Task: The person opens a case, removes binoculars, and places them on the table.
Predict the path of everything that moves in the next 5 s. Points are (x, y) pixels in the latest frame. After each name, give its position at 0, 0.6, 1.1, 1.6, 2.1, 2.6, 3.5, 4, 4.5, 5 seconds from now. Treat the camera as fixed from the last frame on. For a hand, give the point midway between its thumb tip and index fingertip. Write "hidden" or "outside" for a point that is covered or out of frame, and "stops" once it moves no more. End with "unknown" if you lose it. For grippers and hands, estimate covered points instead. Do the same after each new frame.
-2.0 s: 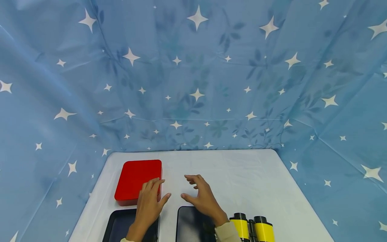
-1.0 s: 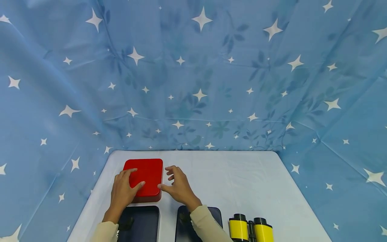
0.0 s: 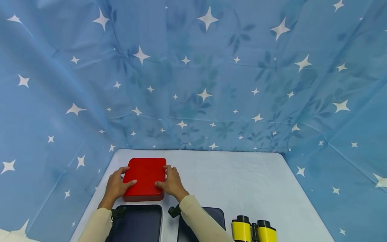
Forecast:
red square case lid: (145, 176) (145, 176) (146, 175) (145, 175) (149, 172) (162, 169) (186, 172) (194, 174) (200, 177) (201, 179)
left hand: (134, 175) (133, 176) (133, 176) (133, 175) (137, 171) (152, 168) (176, 169) (185, 173) (190, 175) (192, 178)
right hand: (162, 176) (162, 177) (163, 176) (163, 176) (168, 173) (181, 171) (204, 176) (213, 179) (219, 181) (220, 183)

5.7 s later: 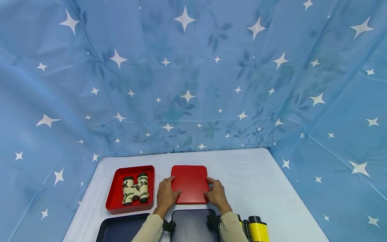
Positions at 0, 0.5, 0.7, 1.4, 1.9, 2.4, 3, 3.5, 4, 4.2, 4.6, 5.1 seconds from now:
left hand: (180, 184) (181, 185) (181, 185) (179, 177) (172, 173) (164, 175) (150, 177) (136, 179) (134, 184) (134, 185) (135, 187) (134, 191)
right hand: (208, 186) (207, 187) (207, 187) (201, 176) (186, 171) (174, 170) (162, 172) (153, 177) (146, 180) (145, 180) (142, 182) (141, 186)

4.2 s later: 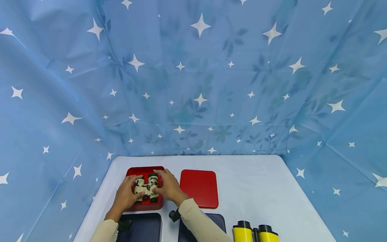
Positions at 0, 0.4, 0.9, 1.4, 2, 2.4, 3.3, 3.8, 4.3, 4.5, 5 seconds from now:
camouflage binoculars: (146, 190) (146, 189) (145, 190) (145, 189) (145, 189) (144, 188) (151, 182) (161, 179) (171, 177) (175, 176) (185, 176)
left hand: (145, 185) (146, 187) (145, 190) (145, 191) (144, 191) (143, 190) (150, 184) (159, 181) (170, 179) (174, 178) (185, 178)
right hand: (155, 180) (153, 182) (151, 185) (150, 189) (150, 189) (150, 189) (157, 181) (166, 179) (177, 177) (181, 177) (191, 177)

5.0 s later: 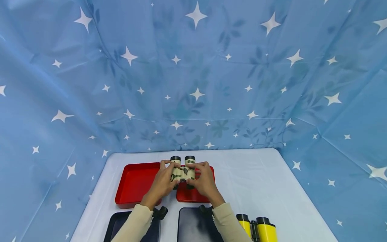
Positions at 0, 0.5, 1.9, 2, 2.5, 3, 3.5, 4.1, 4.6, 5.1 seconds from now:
camouflage binoculars: (183, 173) (193, 173) (215, 176) (216, 176) (221, 179) (224, 180) (227, 182) (232, 184) stops
left hand: (183, 174) (193, 174) (216, 176) (217, 177) (222, 179) (224, 181) (228, 182) (232, 184) stops
right hand: (189, 173) (200, 174) (223, 178) (225, 178) (229, 180) (232, 182) (236, 182) (243, 184) (246, 186) (246, 187)

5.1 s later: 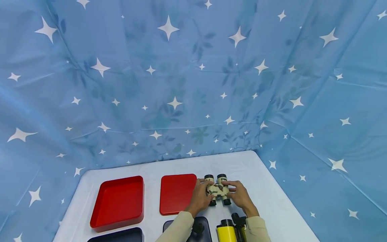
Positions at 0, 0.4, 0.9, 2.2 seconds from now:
left hand: (217, 190) (217, 190) (217, 188) (202, 185)
right hand: (228, 190) (228, 191) (228, 190) (206, 185)

